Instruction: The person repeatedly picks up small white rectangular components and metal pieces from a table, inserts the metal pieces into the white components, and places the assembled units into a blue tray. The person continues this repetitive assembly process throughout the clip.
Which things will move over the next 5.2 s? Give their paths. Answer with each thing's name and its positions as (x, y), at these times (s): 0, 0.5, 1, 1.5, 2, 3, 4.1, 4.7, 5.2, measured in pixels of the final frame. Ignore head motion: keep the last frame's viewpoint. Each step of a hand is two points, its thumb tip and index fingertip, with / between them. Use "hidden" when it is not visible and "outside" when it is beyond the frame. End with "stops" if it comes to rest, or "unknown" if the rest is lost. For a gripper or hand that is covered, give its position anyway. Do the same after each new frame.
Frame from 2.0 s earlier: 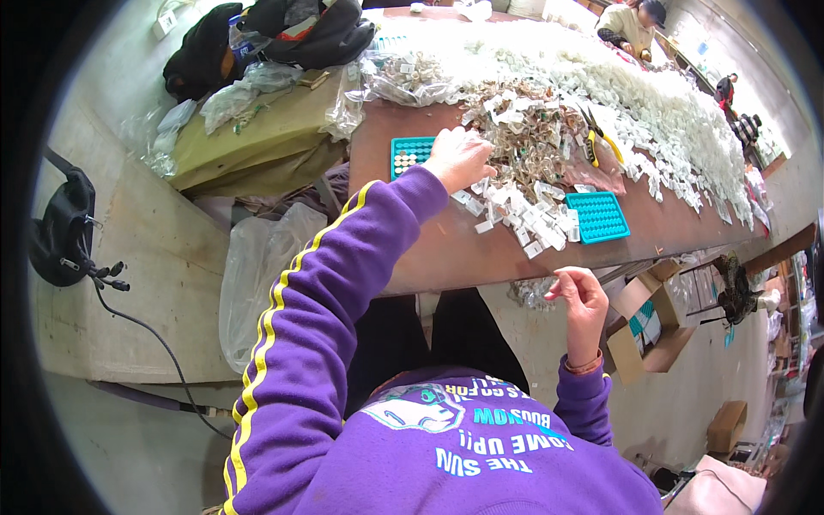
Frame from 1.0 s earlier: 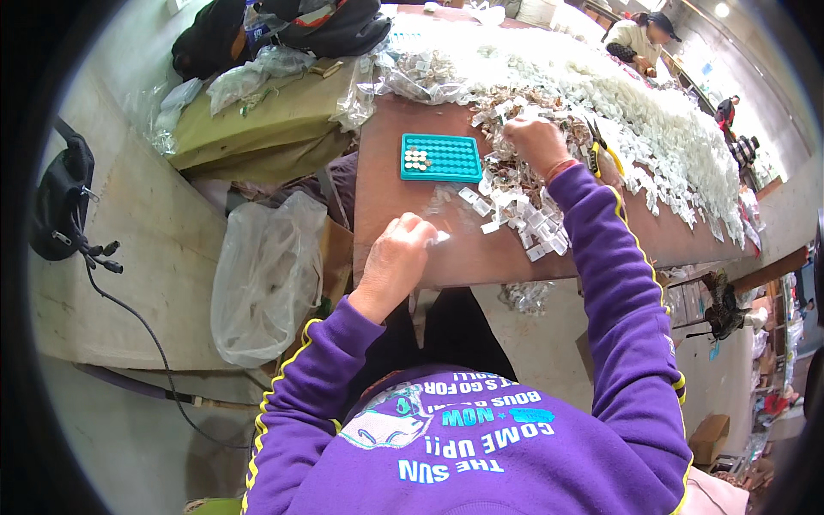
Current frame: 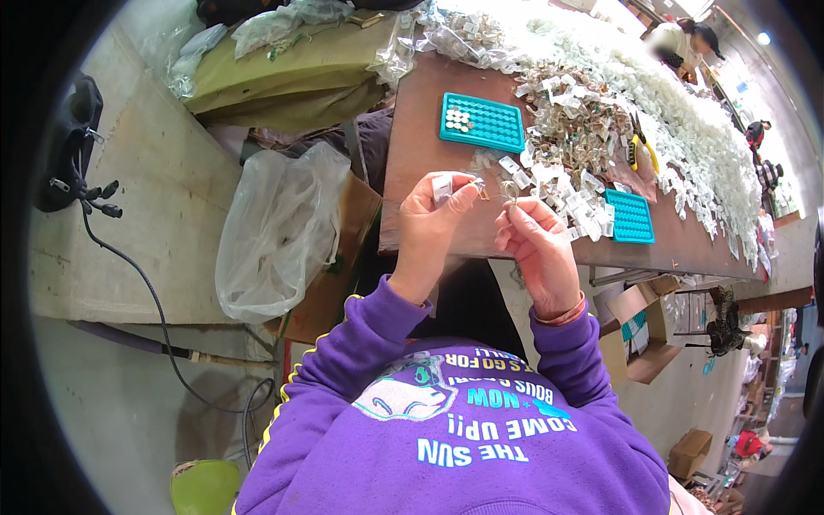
small white hinged plastic battery case: (442, 188) (435, 185) (457, 199) (453, 201) (458, 208) (483, 216) (485, 216) (482, 217) (450, 161)
coiled LED wire with small circuit board: (505, 192) (504, 221) (494, 235) (494, 219) (495, 213) (513, 263) (522, 266) (518, 271) (467, 214)
left hand: (467, 188)/(468, 177) (456, 188)/(465, 178) (476, 204)/(483, 199) (477, 204)/(480, 200) (471, 210)/(477, 203) (482, 238)/(484, 211) (488, 236)/(476, 229) (478, 223)/(473, 224) (436, 167)/(443, 163)
right hand: (520, 210)/(511, 209) (518, 234)/(514, 223) (502, 220)/(495, 230) (507, 230)/(508, 225) (501, 218)/(503, 212) (500, 233)/(496, 237) (495, 253)/(496, 248) (493, 253)/(497, 256) (507, 160)/(507, 149)

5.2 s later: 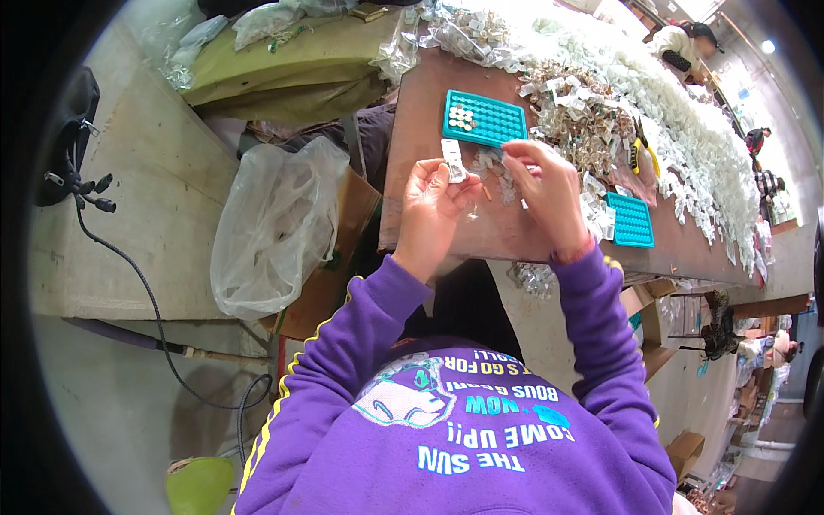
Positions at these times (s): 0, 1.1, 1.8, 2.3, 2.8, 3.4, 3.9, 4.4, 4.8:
small white hinged plastic battery case: (453, 160) (458, 152) (474, 154) (472, 158) (460, 149) (458, 152) (469, 159) (468, 157) (479, 190)
coiled LED wire with small circuit board: (469, 214) (467, 208) (468, 212) (464, 217) (466, 209) (463, 209) (464, 215) (463, 212) (474, 235)
left hand: (438, 166)/(445, 161) (442, 160)/(450, 154) (461, 163)/(464, 159) (458, 163)/(463, 159) (445, 159)/(452, 157) (442, 157)/(450, 153) (453, 162)/(460, 159) (450, 163)/(462, 160) (462, 179)/(479, 174)
right hand: (511, 160)/(510, 149) (481, 107)/(482, 103) (485, 172)/(481, 166) (483, 162)/(478, 155) (476, 175)/(461, 153) (476, 116)/(477, 112) (478, 163)/(477, 156) (482, 170)/(475, 148) (486, 187)/(484, 168)

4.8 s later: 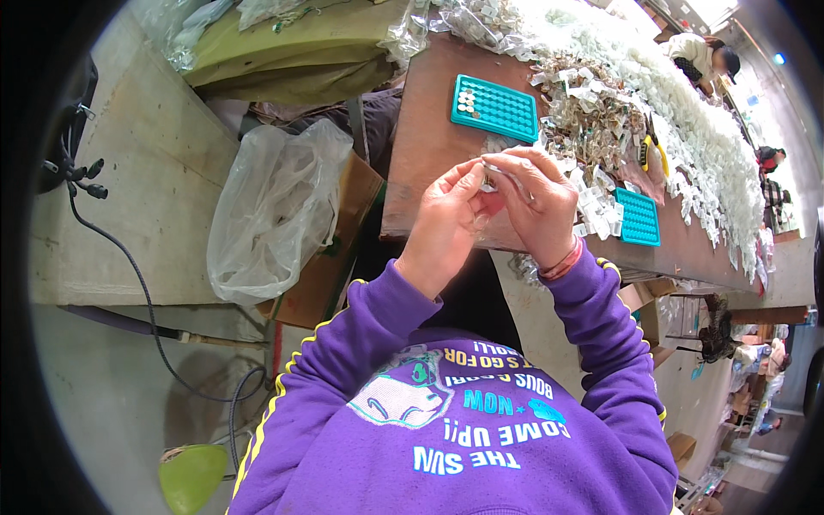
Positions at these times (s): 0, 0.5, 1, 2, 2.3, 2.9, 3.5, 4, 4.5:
small white hinged plastic battery case: (488, 178) (495, 190) (506, 194) (480, 156) (479, 156) (476, 161) (488, 168) (486, 169) (489, 175)
coiled LED wire with small circuit board: (480, 224) (491, 231) (503, 235) (479, 195) (481, 198) (463, 204) stops
left hand: (470, 166)/(487, 161) (482, 184)/(499, 175) (489, 192)/(503, 185) (465, 155)/(470, 144) (461, 155)/(472, 143) (461, 156)/(469, 146) (473, 158)/(491, 152) (474, 160)/(491, 156) (479, 163)/(496, 159)
right hand: (495, 175)/(494, 156) (500, 203)/(500, 178) (504, 207)/(507, 180) (521, 202)/(526, 199) (523, 175)/(518, 167) (500, 175)/(499, 169) stops

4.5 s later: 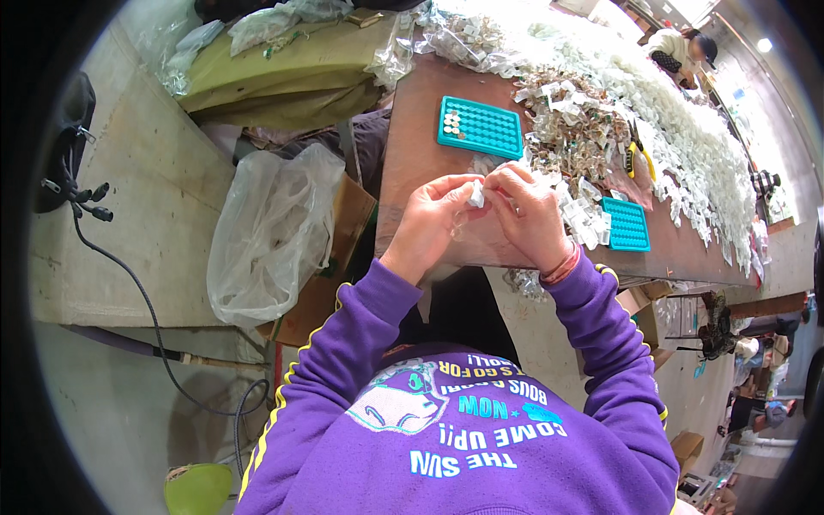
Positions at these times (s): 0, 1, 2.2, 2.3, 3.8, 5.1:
small white hinged plastic battery case: hidden hidden (524, 143) (524, 140) (424, 212) (465, 246)
coiled LED wire with small circuit board: hidden hidden (551, 152) (551, 149) (523, 242) (530, 275)
left hand: (466, 183)/(482, 178) (541, 174)/(570, 165) (515, 168)/(512, 157) (513, 166)/(513, 154) (463, 209)/(472, 203) (502, 251)/(499, 242)
right hand: (491, 191)/(489, 186) (558, 197)/(559, 189) (551, 166)/(552, 164) (550, 165)/(551, 165) (533, 256)/(526, 253) (504, 257)/(512, 246)

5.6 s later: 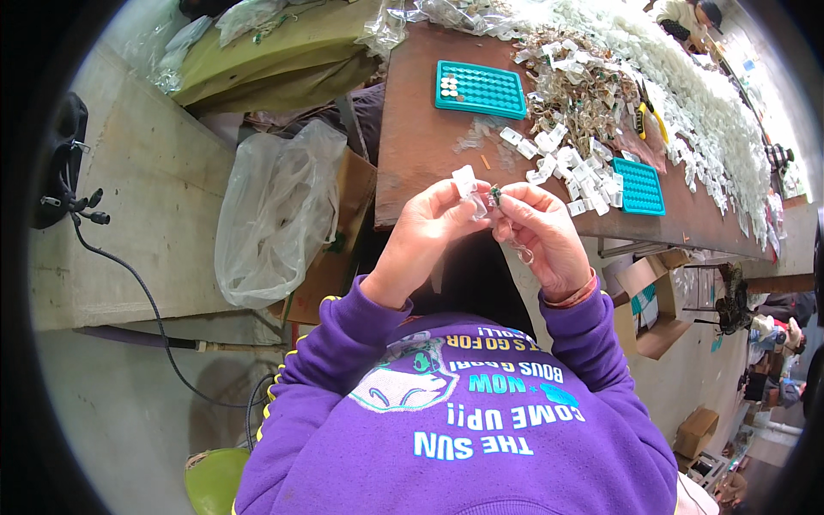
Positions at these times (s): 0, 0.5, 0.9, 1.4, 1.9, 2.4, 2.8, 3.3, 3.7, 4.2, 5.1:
small white hinged plastic battery case: (469, 188) (479, 204) (491, 227) (505, 236) (475, 193) (465, 183) (467, 157) (433, 114) (436, 115) (437, 115) (451, 114)
coiled LED wire with small circuit board: (514, 234) (469, 262) (466, 286) (482, 308) (493, 265) (494, 250) (477, 221) (447, 169) (452, 173) (449, 175) (456, 177)
left hand: (475, 203)/(483, 184) (480, 230)/(468, 208) (484, 255)/(477, 233) (494, 270)/(487, 250) (478, 213)/(466, 207) (449, 192)/(460, 195) (449, 165)/(460, 164) (420, 121)/(428, 121) (424, 123)/(431, 119) (421, 125)/(431, 120) (436, 126)/(445, 122)
right hand: (509, 198)/(498, 196) (490, 235)/(485, 233) (494, 253)/(498, 244) (495, 260)/(503, 238) (489, 233)/(490, 232) (473, 225)/(481, 225) (469, 200)/(474, 192) (460, 68)/(458, 65) (458, 75)/(457, 69) (458, 87)/(457, 81) (458, 131)/(455, 127)

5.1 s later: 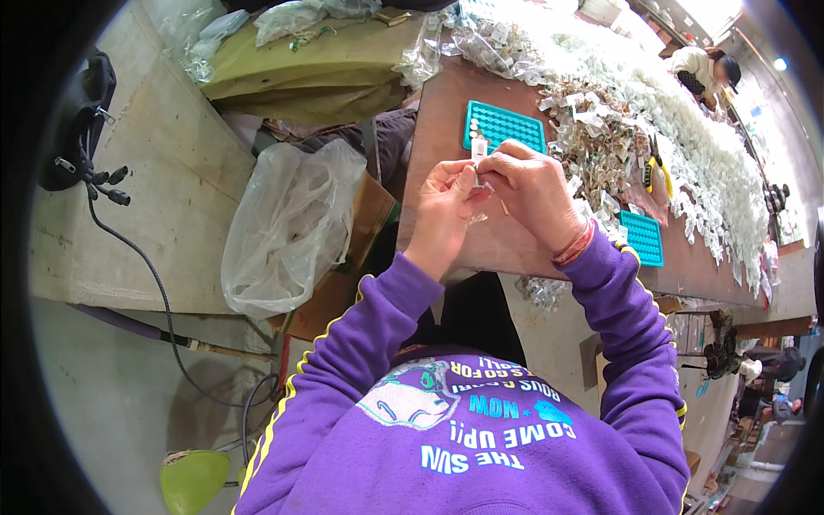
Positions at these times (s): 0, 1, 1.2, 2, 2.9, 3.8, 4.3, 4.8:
right hand: (485, 175)/(484, 171) (491, 136)/(489, 122) (478, 114)/(477, 112) (490, 169)/(490, 158) (497, 182)/(493, 152) unknown

